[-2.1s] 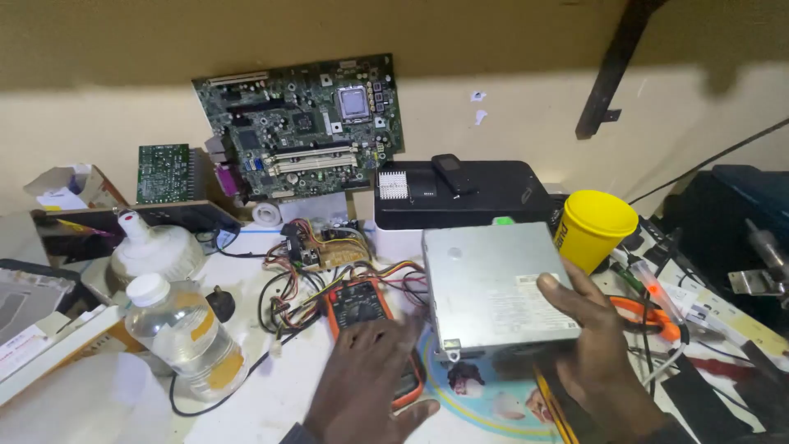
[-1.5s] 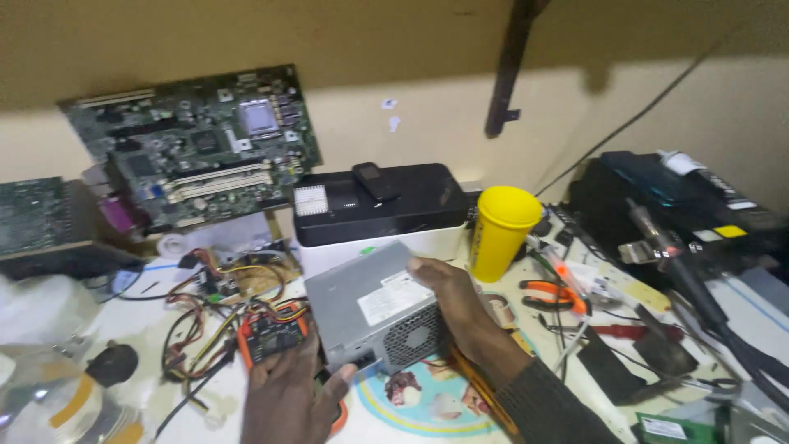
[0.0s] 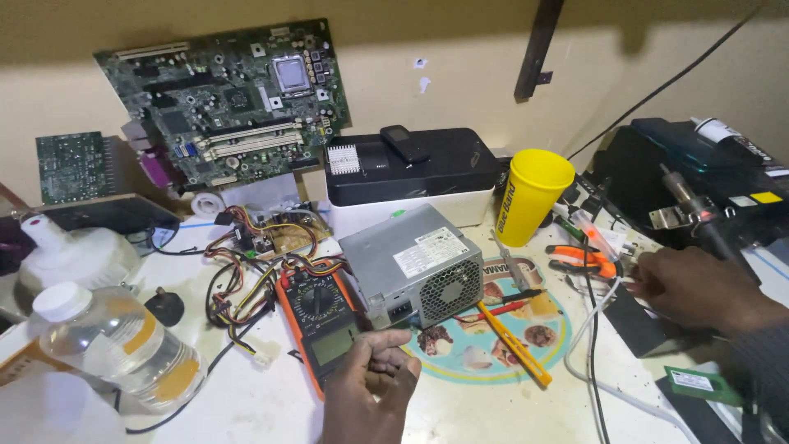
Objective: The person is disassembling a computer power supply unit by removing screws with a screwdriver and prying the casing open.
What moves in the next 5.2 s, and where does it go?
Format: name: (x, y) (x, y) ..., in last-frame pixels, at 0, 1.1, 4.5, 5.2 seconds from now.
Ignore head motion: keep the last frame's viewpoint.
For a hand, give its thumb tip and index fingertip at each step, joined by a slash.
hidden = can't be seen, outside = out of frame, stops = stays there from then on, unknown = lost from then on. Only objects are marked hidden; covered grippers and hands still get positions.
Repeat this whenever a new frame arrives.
gray metal power supply unit: (413, 269) (413, 269) (432, 266) (430, 270)
red-handled screwdriver: hidden (627, 258) hidden (434, 362)
yellow utility knife: (514, 344) (514, 344) (514, 344) (485, 346)
left hand: (413, 359)/(408, 334) (370, 321)/(329, 294) (408, 266)/(385, 259) (392, 319)/(393, 303)
right hand: (635, 289)/(646, 297) (625, 300)/(616, 230) unknown

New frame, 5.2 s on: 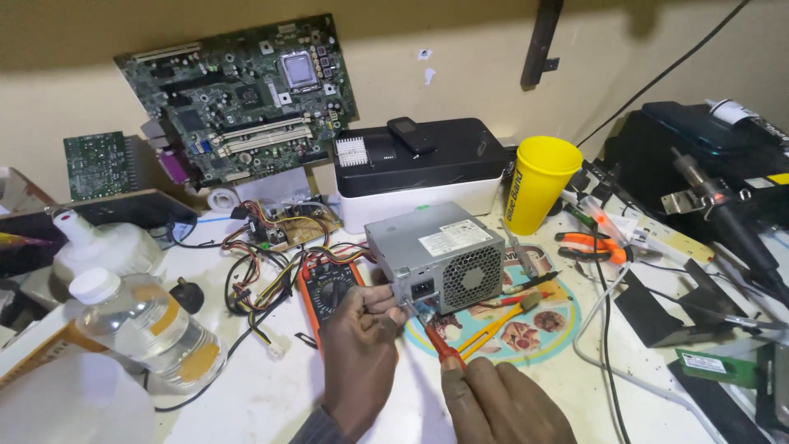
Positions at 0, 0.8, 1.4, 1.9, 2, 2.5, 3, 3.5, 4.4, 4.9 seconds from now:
red-handled screwdriver: (440, 345) (468, 345) (485, 356) (468, 352) (468, 355) (511, 378) (510, 377) (503, 368) (482, 369) (464, 367)
left hand: (400, 306)/(401, 292) (412, 309)/(419, 300) (411, 311)/(418, 303) (403, 318)/(414, 300) (402, 316)/(412, 295) (425, 329)/(428, 297) (431, 329)/(435, 304) (432, 305)/(414, 311) (425, 306)/(407, 297) (421, 305)/(408, 299)
right hand: (456, 367)/(452, 359) (496, 377)/(484, 342) (489, 379)/(468, 353) (480, 379)/(474, 356) (465, 379)/(468, 351) (504, 371)/(520, 352) (530, 407)/(503, 381) (509, 381)/(514, 366) (496, 402)/(486, 379) (489, 425)/(474, 405)

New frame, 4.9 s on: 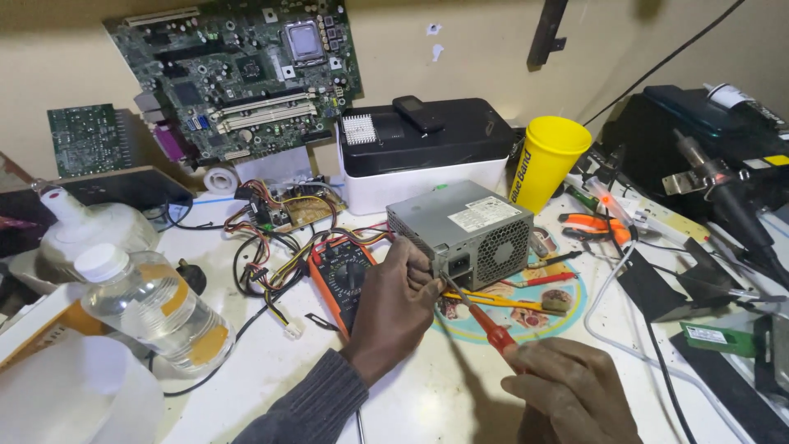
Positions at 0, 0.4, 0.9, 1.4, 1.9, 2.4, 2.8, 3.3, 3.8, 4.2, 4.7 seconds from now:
red-handled screwdriver: (498, 335) (510, 332) (526, 331) (569, 306) (565, 301) (553, 303) (553, 298) (571, 295) (556, 292) (558, 294) (547, 294)
left hand: (440, 281)/(428, 274) (435, 286)/(443, 263) (430, 292)/(449, 268) (453, 259)/(443, 262) (424, 214)/(433, 207) (480, 260)/(472, 225) (481, 243)/(475, 225) (433, 200)/(464, 213) (425, 196)/(462, 207) (439, 206)/(469, 218) (479, 257)/(473, 237)
right hand: (526, 389)/(509, 372) (517, 347)/(523, 343) (520, 344)/(541, 328) (589, 330)/(599, 316) (582, 316)/(584, 305) (547, 312)/(532, 292) (556, 322)/(520, 274) (572, 295)/(576, 286) (579, 314)/(551, 295) (558, 302)/(547, 290) (542, 309)/(531, 283)

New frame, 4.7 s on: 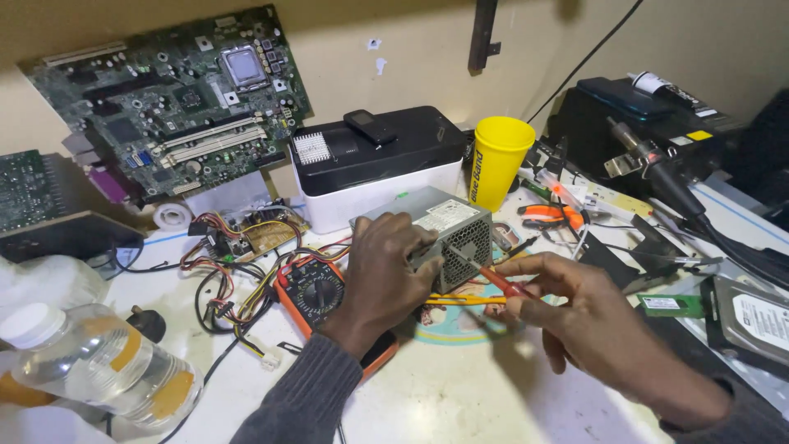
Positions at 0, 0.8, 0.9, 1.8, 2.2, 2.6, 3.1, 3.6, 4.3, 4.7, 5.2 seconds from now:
red-handled screwdriver: (509, 289) (520, 291) (516, 288) (547, 312) (531, 366) (533, 364) (530, 361) (509, 335) stops
left hand: (442, 261)/(434, 242) (456, 262)/(457, 256) (460, 260)/(458, 257) (429, 248)/(439, 220) (392, 244)/(409, 244) (461, 360)/(463, 369) (467, 354)/(455, 364) (439, 303)/(424, 310) (416, 292)/(395, 280) (403, 288)/(395, 282) (404, 289)/(397, 284)
right hand: (507, 304)/(493, 279) (515, 297)/(499, 280) (512, 308)/(492, 282) (551, 318)/(531, 295) (539, 386)/(527, 362) (542, 384)/(530, 358) (537, 384)/(527, 350) (512, 347)/(500, 319) (508, 350)/(500, 320) stops

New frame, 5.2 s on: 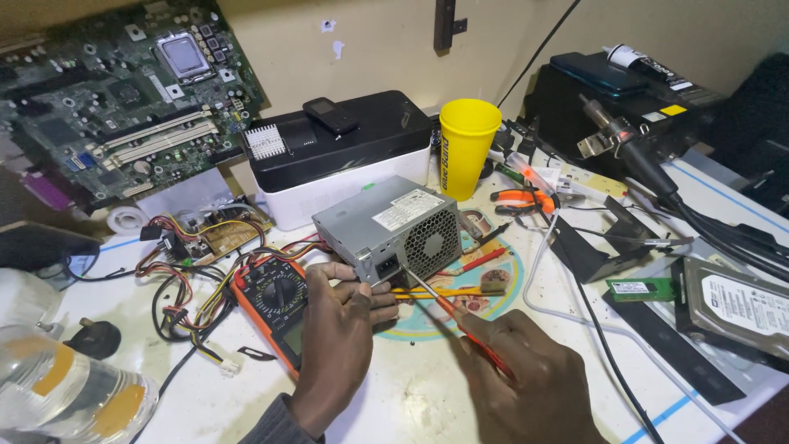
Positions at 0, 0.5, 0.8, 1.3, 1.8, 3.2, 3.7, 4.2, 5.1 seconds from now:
red-handled screwdriver: (464, 326) (467, 319) (462, 310) (463, 303) (471, 316) (472, 310) (477, 304) (463, 316) (475, 320)
left hand: (362, 285)/(355, 279) (360, 273)/(355, 279) (359, 273)/(356, 280) (357, 269)/(357, 279) (351, 272)/(356, 278) (348, 275)/(354, 282) (375, 283)/(373, 245) (403, 287)/(412, 266) (387, 283)/(405, 262)
right hand: (461, 343)/(456, 308) (459, 318)/(443, 296) (483, 350)/(439, 291) (469, 328)/(444, 304) (469, 323)/(466, 300) (485, 328)/(480, 303) (494, 310)/(488, 292) (476, 341)/(461, 316) (458, 331)/(487, 302)

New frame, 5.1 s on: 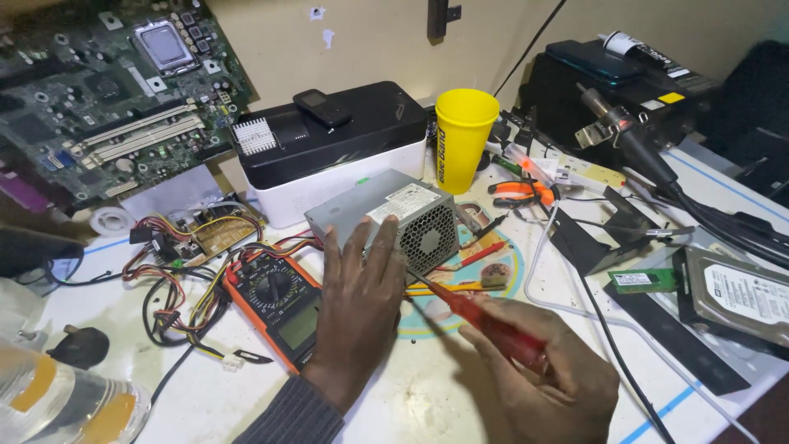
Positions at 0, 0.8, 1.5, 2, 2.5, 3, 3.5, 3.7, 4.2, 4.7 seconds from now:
red-handled screwdriver: (478, 319) (472, 319) (462, 321) (475, 317) (477, 321) (481, 316) (538, 327) (539, 320) (536, 317) (514, 174)
left hand: (384, 282)/(402, 259) (379, 294)/(403, 260) (385, 299)/(403, 260) (375, 292)/(399, 247) (389, 289)/(403, 265) (393, 288)/(405, 262) (392, 272)/(403, 263) (408, 323)/(416, 306) (422, 345)/(401, 361) (342, 221)/(319, 229)
right hand: (460, 331)/(490, 300) (478, 330)/(472, 297) (484, 343)/(469, 340) (481, 330)/(491, 322) (489, 340)/(492, 320) (489, 335)/(499, 313) (557, 338)/(565, 334) (559, 328)/(569, 320) (564, 328)/(554, 309) (486, 200)/(485, 217)

